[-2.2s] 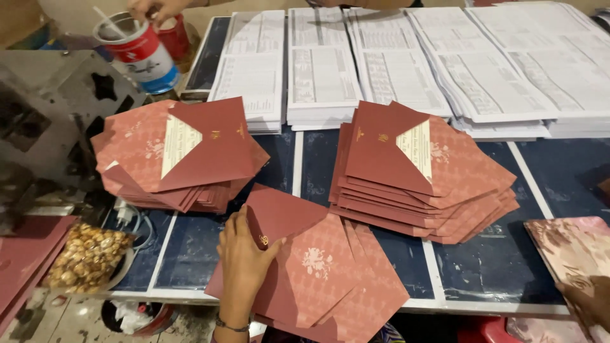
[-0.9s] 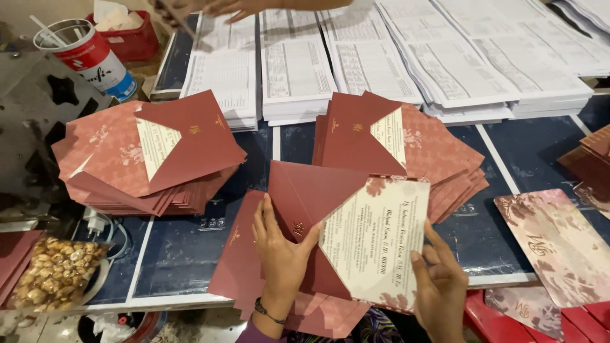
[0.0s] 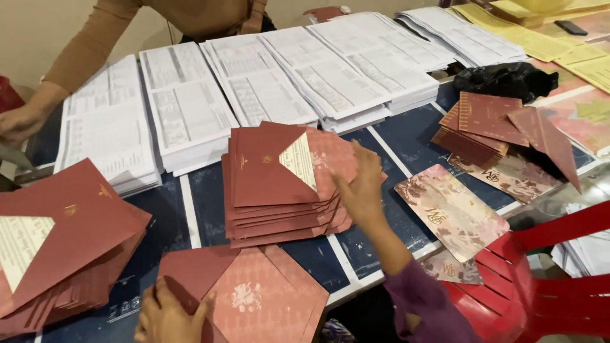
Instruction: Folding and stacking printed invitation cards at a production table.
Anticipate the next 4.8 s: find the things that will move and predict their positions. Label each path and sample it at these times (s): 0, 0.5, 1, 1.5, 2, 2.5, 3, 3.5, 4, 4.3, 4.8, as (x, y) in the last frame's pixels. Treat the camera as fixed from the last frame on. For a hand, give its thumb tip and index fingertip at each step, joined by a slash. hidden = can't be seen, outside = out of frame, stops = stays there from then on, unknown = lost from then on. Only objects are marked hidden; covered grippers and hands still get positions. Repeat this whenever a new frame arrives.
maroon envelope: (238, 293) (234, 296) (199, 305) (215, 305) (218, 301) (218, 294) (248, 278) (296, 276) (289, 175) stops
maroon envelope: hidden hidden (300, 308) (300, 308) (300, 308) (300, 308) (300, 308) (300, 308) (218, 321) (209, 319) (229, 298)
floral invitation card: (451, 210) (446, 211) (444, 211) (442, 220) (441, 221) (457, 207) (336, 272) (315, 273) (301, 168) stops
floral invitation card: hidden hidden hidden hidden hidden (407, 271) (407, 271) (407, 271) (407, 271) (437, 223) (453, 211)
left hand: (213, 291)/(158, 281) (203, 295)/(150, 289) (174, 306)/(117, 302) (187, 308)/(131, 287) (190, 307)/(135, 287) (199, 298)/(125, 287) (248, 278)/(177, 262) (289, 282)/(222, 259) (212, 301)/(145, 286) (188, 312)/(123, 292) (202, 296)/(135, 280)
right hand: (334, 168)/(355, 140) (448, 198)/(475, 198) (420, 237)/(435, 236) (421, 256)/(420, 252) (414, 252)/(435, 246) (486, 242)/(490, 246) (372, 281)/(380, 248) (323, 285)/(328, 251) (338, 161)/(352, 150) (401, 229)/(432, 213) (493, 230)/(486, 220)

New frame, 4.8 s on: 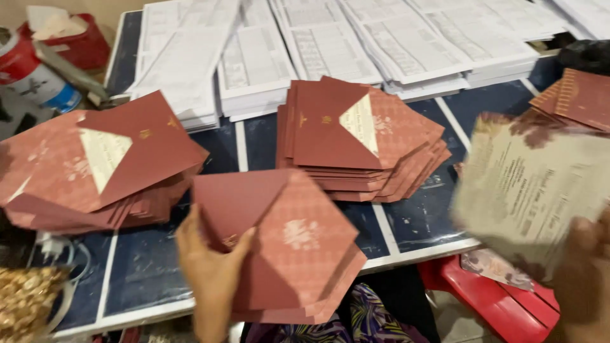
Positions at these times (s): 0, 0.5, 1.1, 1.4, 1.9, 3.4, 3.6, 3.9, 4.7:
maroon envelope: (274, 238) (302, 221) (338, 224) (351, 100) (349, 126) stops
maroon envelope: (338, 276) (338, 276) (338, 276) (290, 259) (274, 252) (249, 246) stops
floral invitation card: (534, 195) (385, 235) (349, 224) (371, 97) (361, 122) stops
floral invitation card: hidden (514, 205) (514, 205) (514, 205) (519, 198) (473, 196) stops
left hand: (249, 232)/(194, 205) (301, 224)/(245, 192) (324, 239)/(269, 200) (281, 227)/(228, 198) (261, 243)/(215, 210) (229, 239)/(183, 211) (228, 240)/(182, 213) (229, 239)/(183, 212) (229, 235)/(185, 208)
right hand: (577, 227)/(568, 216) (426, 239)/(442, 209) (364, 222)/(379, 193) (388, 96)/(400, 75) (466, 202)/(506, 201) (470, 235)/(477, 213) (468, 235)/(479, 219) (465, 231)/(481, 221) (468, 231)/(483, 214)

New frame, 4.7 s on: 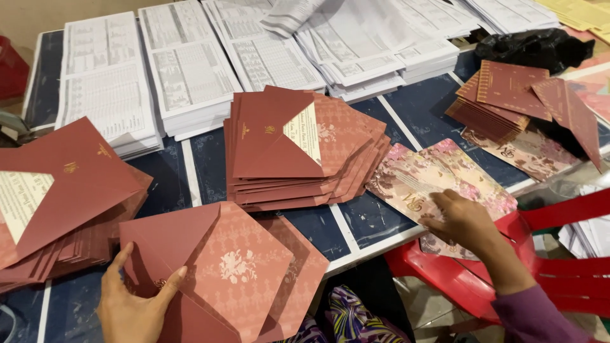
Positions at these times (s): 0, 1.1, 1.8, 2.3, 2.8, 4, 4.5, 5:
maroon envelope: (207, 270) (204, 266) (241, 235) (281, 241) (295, 126) stops
maroon envelope: (300, 270) (300, 270) (300, 270) (300, 270) (300, 270) (239, 279) (218, 277) (239, 256)
floral invitation card: (422, 186) (464, 166) (336, 222) (321, 235) (309, 120) stops
floral invitation card: hidden (422, 196) (422, 196) (422, 196) (422, 196) (439, 185) (353, 210) (317, 250)
left hand: (181, 269)/(127, 247) (180, 267)/(123, 248) (239, 236)/(168, 217) (276, 247)/(213, 225) (229, 251)/(170, 231) (222, 277)/(161, 244) (199, 279)/(129, 260) (242, 262)/(175, 244)
right hand: (422, 220)/(433, 202) (485, 201)/(481, 179) (370, 237)/(379, 203) (344, 246)/(344, 231) (323, 141)/(328, 104) (493, 223)/(466, 200) (394, 234)/(411, 209) (353, 253)/(358, 220)

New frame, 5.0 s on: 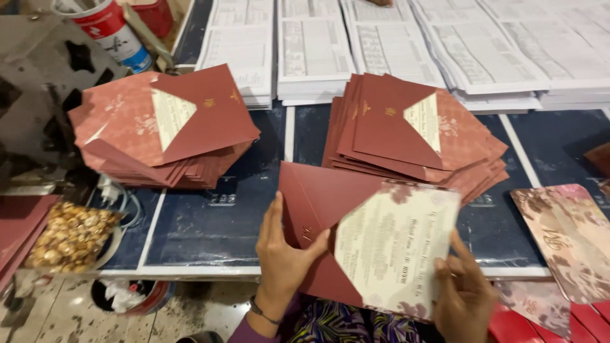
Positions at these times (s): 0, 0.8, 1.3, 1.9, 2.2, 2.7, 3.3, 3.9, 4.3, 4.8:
maroon envelope: (329, 224) (442, 98) (402, 130) stops
floral invitation card: (398, 248) (475, 105) (412, 131) stops
stack of filled maroon envelopes: (167, 126) (167, 126) (167, 126) (167, 126) (163, 126) (154, 130) (144, 131) (155, 129) stops
left hand: (326, 231)/(276, 193) (292, 222)/(289, 210) (306, 224)/(297, 209) (289, 149)/(265, 109) (232, 131)/(238, 112) (181, 167)/(187, 144) (152, 188)/(151, 152) (197, 180)/(184, 136) (357, 96)/(335, 79) (423, 81)/(391, 79)
right hand: (438, 265)/(455, 234) (480, 117)/(501, 88) (492, 203)/(493, 199) (480, 210)/(473, 209) (476, 208)/(470, 211) (473, 211)/(467, 210) (467, 215)/(462, 212) (469, 212)/(459, 208) (414, 226)/(411, 216) (385, 203)/(396, 207)

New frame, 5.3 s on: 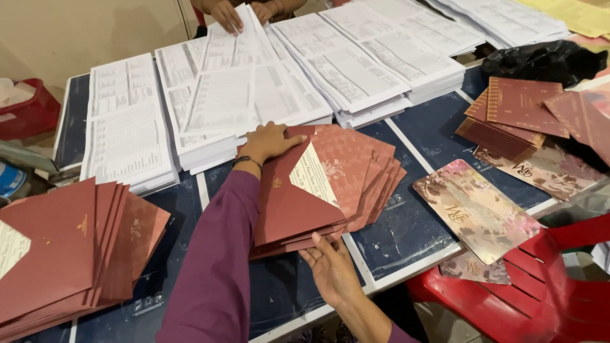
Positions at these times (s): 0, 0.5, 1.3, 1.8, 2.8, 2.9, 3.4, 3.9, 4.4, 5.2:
maroon envelope: (300, 186) (284, 220) hidden hidden hidden hidden hidden hidden hidden hidden
floral invitation card: (313, 176) (293, 206) hidden hidden hidden hidden hidden hidden hidden hidden
bundle of filled maroon envelopes: (307, 191) (295, 216) (264, 262) (268, 265) (278, 275) (269, 281) (269, 281) (248, 274) (225, 266) (62, 216)
left hand: (307, 137)/(287, 143) (279, 163)/(266, 155) (182, 277)/(173, 226) (203, 322)/(170, 233) (234, 307)/(189, 265) (228, 317)/(202, 264) (233, 320)/(210, 269) (235, 341)/(211, 284) outside/(111, 307) outside
right hand: (314, 236)/(323, 229) (299, 248)/(309, 228) (308, 282)/(329, 225) (314, 298)/(332, 228) (307, 295)/(319, 237) (306, 303)/(320, 217) (275, 286)/(287, 259) unknown

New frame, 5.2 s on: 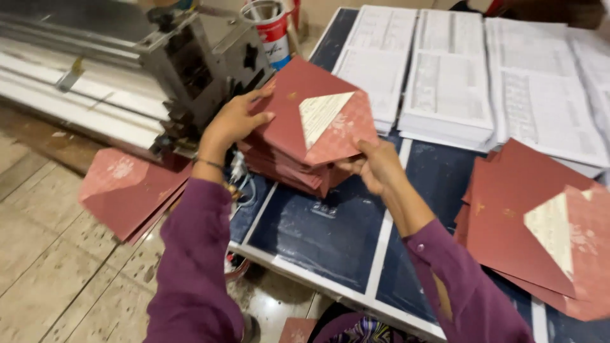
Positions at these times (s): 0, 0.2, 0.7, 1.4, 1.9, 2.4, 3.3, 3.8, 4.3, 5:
bundle of filled maroon envelopes: (313, 112) (306, 113) (295, 114) stops
bundle of filled maroon envelopes: (543, 227) (543, 227) (543, 227) outside outside outside outside outside hidden hidden
left hand: (274, 113)/(273, 92) (277, 108)/(270, 89) (490, 184)/(467, 171) (541, 194)/(494, 186) (565, 220)/(514, 193) (536, 247)/(497, 223) (539, 263)/(493, 239) (514, 293)/(479, 230) (499, 261)/(458, 195) (496, 278)/(483, 188)
right hand: (355, 140)/(355, 134) (382, 179)/(380, 180) (536, 327)/(533, 315) (596, 324)/outside outside outside outside outside outside outside

